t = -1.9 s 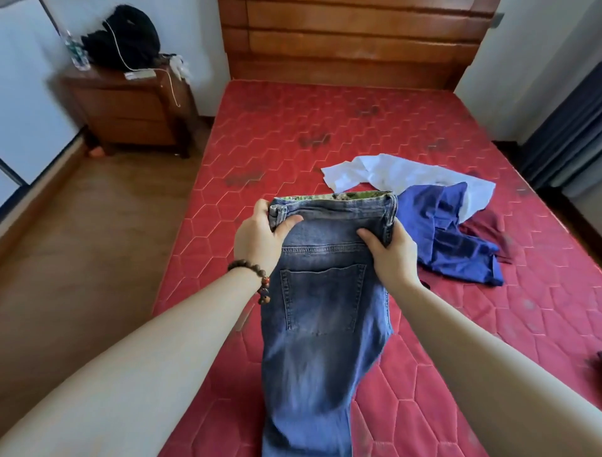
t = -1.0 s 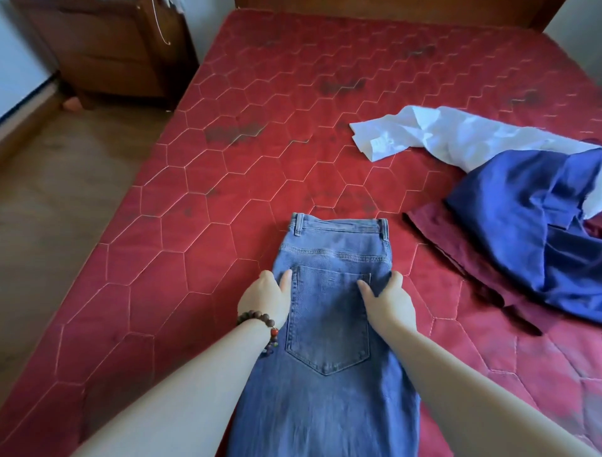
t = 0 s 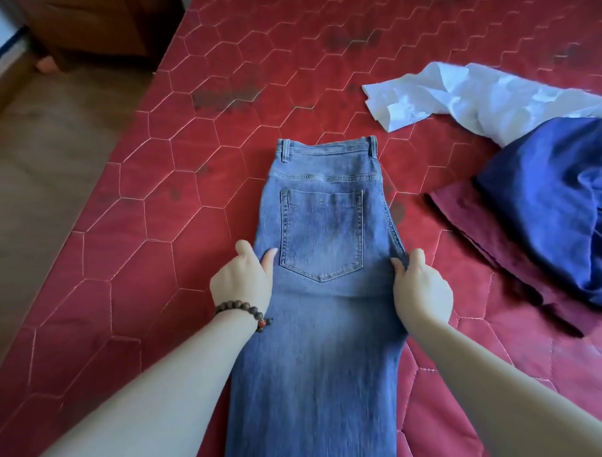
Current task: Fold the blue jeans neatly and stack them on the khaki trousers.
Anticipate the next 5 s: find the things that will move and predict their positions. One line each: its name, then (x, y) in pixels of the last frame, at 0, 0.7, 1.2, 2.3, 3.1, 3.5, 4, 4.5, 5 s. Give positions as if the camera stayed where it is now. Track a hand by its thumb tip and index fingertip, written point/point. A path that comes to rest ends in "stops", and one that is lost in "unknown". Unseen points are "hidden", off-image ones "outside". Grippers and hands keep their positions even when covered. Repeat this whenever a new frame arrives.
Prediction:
blue jeans: (320, 316) (316, 379) (313, 436) outside outside outside outside outside (336, 448)
left hand: (273, 245)/(249, 258) (291, 426)/(285, 373) outside outside outside outside outside outside outside
right hand: (401, 255)/(415, 268) (334, 422)/(335, 371) outside outside outside outside outside outside outside

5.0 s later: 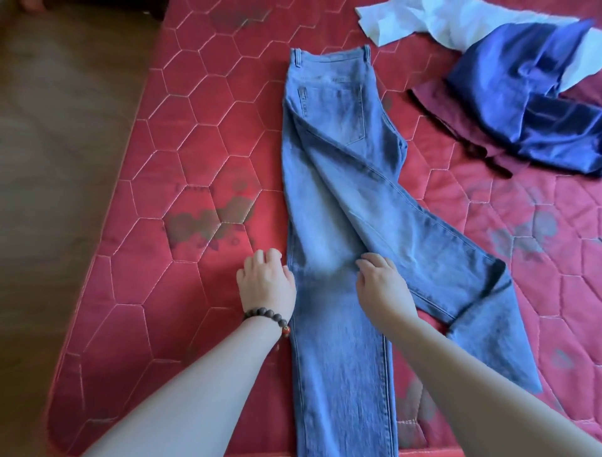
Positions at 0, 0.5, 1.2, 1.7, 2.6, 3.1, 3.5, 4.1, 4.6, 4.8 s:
blue jeans: (353, 226) (351, 211) (350, 216) (353, 216) (353, 247) (354, 258) (358, 250) (368, 280) (346, 274) (345, 274)
left hand: (283, 265)/(277, 257) (291, 242)/(284, 244) (315, 253)/(297, 224) (278, 284)/(268, 255) (298, 455)/(309, 397) outside/(331, 401) outside/(339, 421) (347, 391)/(315, 343) (303, 415)/(309, 384) (306, 424)/(314, 401)
right hand: (365, 276)/(360, 272) (368, 235)/(363, 232) (332, 268)/(347, 241) (289, 242)/(297, 214) outside/(334, 404) (345, 451)/(342, 401) (449, 338)/(462, 322) outside outside/(381, 434) (389, 420)/(388, 376)

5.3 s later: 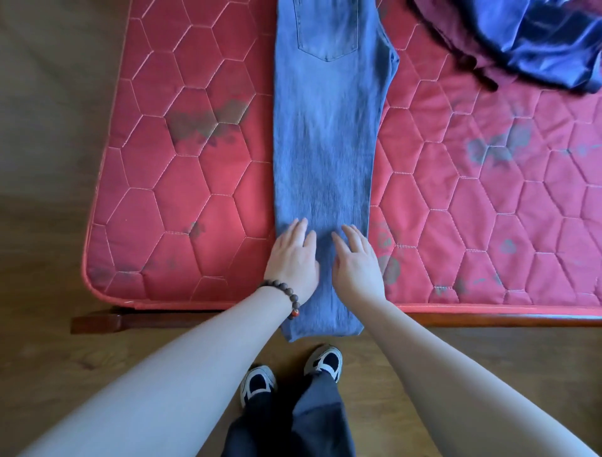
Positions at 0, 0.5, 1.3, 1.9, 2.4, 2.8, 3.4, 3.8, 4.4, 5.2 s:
blue jeans: (325, 151) (327, 134) (332, 60) (330, 54) (335, 54) (334, 69) (326, 109) (325, 122) (324, 150) (331, 161)
left hand: (308, 253)/(310, 230) (322, 137)/(323, 113) (324, 80)/(317, 62) (324, 83)/(319, 53) (322, 82)/(317, 55) (323, 79)/(316, 55) (326, 79)/(327, 56) (322, 161)/(324, 134) (306, 279)/(313, 242) (293, 248)/(304, 255)
right hand: (341, 255)/(337, 232) (332, 133)/(335, 111) (313, 28)/(309, 15) outside outside (328, 40)/(331, 18) (336, 95)/(344, 72) (329, 161)/(335, 137) (328, 277)/(326, 245) (370, 246)/(348, 250)

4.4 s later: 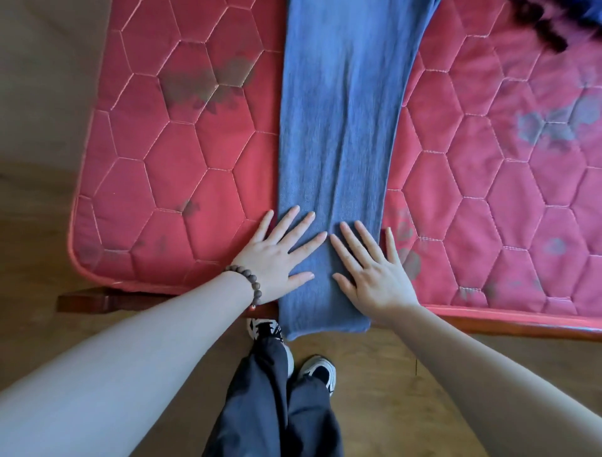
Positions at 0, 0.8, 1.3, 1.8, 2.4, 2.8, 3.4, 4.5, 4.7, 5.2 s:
blue jeans: (340, 122) (347, 136) (349, 106) (355, 41) (352, 56) (358, 4) (353, 33) (353, 11) (358, 3) (356, 4)
left hand: (311, 274)/(321, 232) (296, 240)/(309, 248) (298, 218)/(297, 218) (286, 98)/(284, 115) (313, 96)/(309, 106) outside outside outside (317, 37)/(298, 23) (299, 90)/(286, 103)
right hand: (336, 273)/(336, 236) (388, 242)/(361, 245) (373, 219)/(378, 231) (410, 115)/(412, 114) (372, 100)/(380, 118) outside outside (354, 18)/outside (350, 53)/(359, 27) (377, 96)/(388, 75)

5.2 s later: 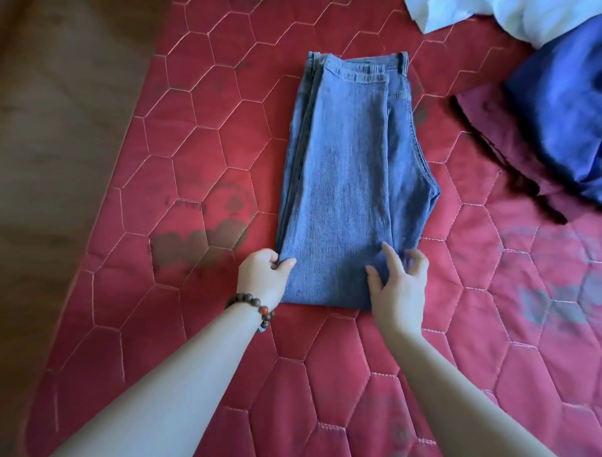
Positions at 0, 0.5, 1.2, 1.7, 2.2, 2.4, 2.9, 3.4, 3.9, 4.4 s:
blue jeans: (350, 184) (347, 215) (346, 215) (347, 193) (348, 213) (348, 208) (350, 204) (348, 204) (347, 209) (353, 172)
left hand: (291, 256)/(275, 274) (322, 303)/(330, 275) (344, 129)/(345, 97) (340, 130)/(323, 94) (345, 184)/(346, 154) (328, 240)/(325, 200) (306, 296)/(307, 254) (298, 274)/(313, 244) (278, 223)/(322, 218) (301, 179)/(289, 200)
right hand: (371, 267)/(382, 245) (349, 301)/(342, 273) (348, 137)/(354, 111) (351, 126)/(360, 97) (350, 178)/(355, 153) (350, 235)/(366, 202) (348, 292)/(351, 258) (379, 274)/(371, 240) (419, 248)/(369, 239) (393, 197)/(396, 213)

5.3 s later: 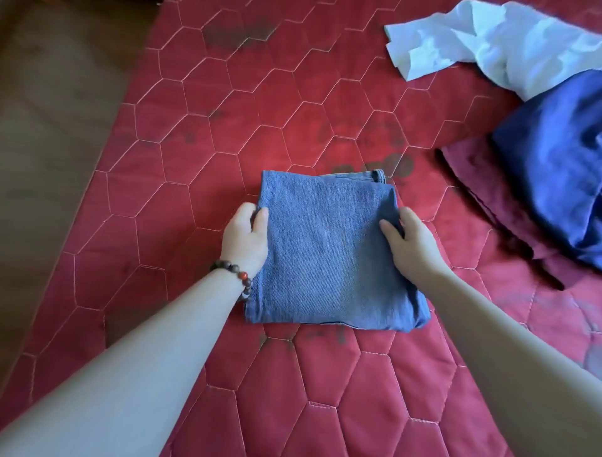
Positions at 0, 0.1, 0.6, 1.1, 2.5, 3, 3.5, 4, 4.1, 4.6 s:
blue jeans: (329, 250) (330, 240) (325, 242) (324, 243) (325, 246) (329, 383) outside hidden hidden hidden
left hand: (262, 205)/(262, 221) (249, 198)/(251, 209) (306, 211)/(307, 182) (311, 219)/(301, 179) (294, 260)/(283, 226) (292, 383)/(288, 337) unknown
right hand: (383, 219)/(395, 230) (391, 204)/(394, 209) (327, 213)/(322, 185) (320, 202)/(335, 174) (348, 251)/(362, 221) (374, 380)/(385, 337) outside unknown

